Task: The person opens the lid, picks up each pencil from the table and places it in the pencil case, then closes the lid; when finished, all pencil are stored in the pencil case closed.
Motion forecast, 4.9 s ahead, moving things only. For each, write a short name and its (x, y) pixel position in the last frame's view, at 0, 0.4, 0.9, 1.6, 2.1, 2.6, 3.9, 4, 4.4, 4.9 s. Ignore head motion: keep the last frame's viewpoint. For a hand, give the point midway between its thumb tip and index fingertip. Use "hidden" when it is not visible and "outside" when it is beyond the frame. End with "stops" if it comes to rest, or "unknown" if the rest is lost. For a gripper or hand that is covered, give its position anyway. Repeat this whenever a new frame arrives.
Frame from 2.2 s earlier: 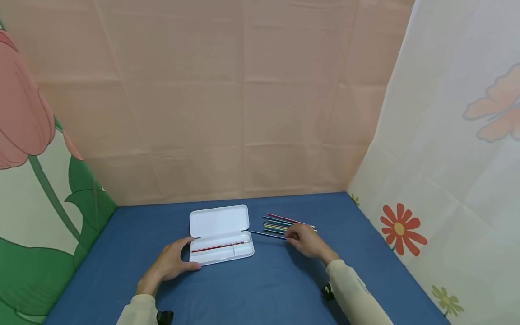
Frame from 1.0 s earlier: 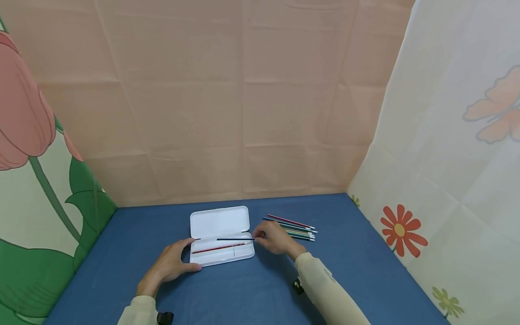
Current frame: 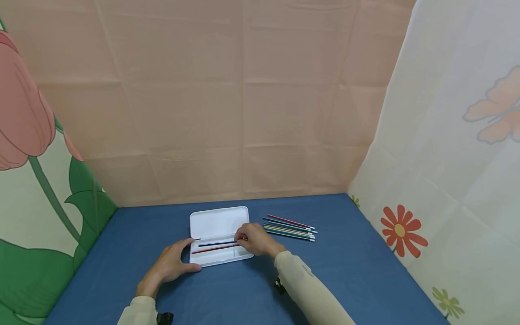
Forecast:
right hand: (233, 241) (229, 242) (227, 242) (226, 243) (226, 243) (227, 242) (256, 239) (261, 239) (277, 239) (287, 238)

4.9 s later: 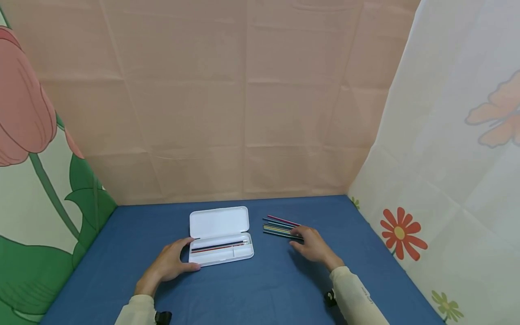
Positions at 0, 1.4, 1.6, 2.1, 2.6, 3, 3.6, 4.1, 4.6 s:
dark green pencil: (288, 237) (290, 243) (289, 243) (289, 242) (286, 240) (277, 238) (260, 238) (248, 239) (236, 240)
right hand: (287, 239) (292, 246) (292, 246) (293, 245) (290, 242) (284, 240) (267, 239) (256, 239) (245, 240)

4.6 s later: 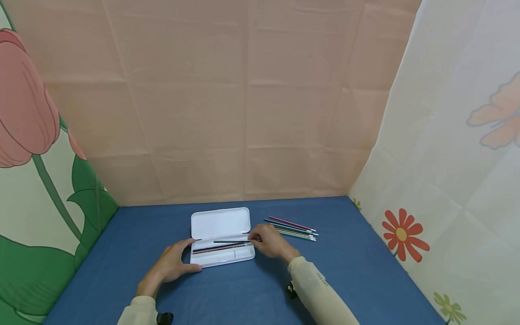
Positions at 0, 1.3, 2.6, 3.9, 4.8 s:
dark green pencil: (239, 241) (223, 244) stops
right hand: (247, 241) (230, 241) (226, 243) (226, 242) (272, 233)

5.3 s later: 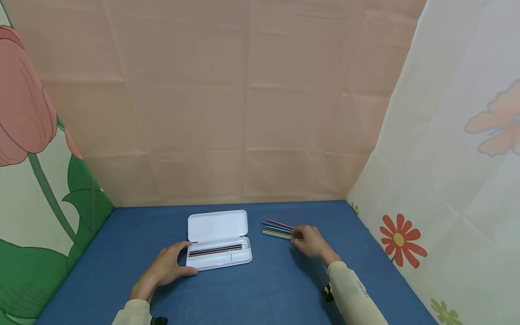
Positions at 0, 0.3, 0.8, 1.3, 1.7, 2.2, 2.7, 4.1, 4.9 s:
light teal pencil: (287, 237) (287, 237) (286, 238) (287, 239) (287, 241) (286, 241) (279, 239) (240, 242) (224, 243)
right hand: (287, 238) (289, 240) (289, 242) (289, 243) (289, 244) (288, 243) (282, 241) (246, 242) (230, 242)

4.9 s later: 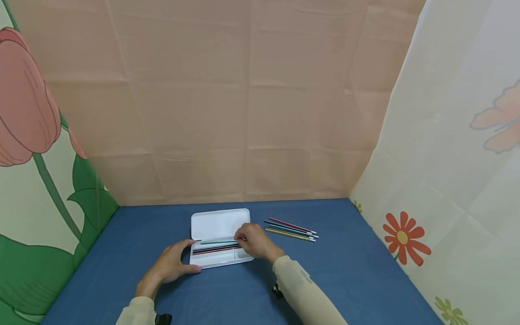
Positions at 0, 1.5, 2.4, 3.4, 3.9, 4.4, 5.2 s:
right hand: (232, 241) (224, 243) (224, 243) (231, 243) (245, 241) (263, 240) (285, 236)

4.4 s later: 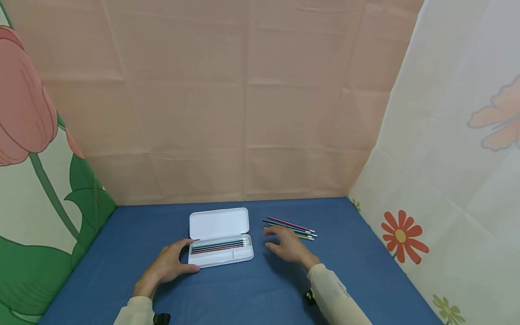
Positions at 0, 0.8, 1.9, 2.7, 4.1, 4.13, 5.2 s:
yellow pencil: (298, 236) (298, 236) (288, 237) (288, 239) (280, 236) (278, 235) (257, 237)
right hand: (262, 239) (284, 235) (291, 240) (291, 242) (286, 238) (285, 238) (263, 238)

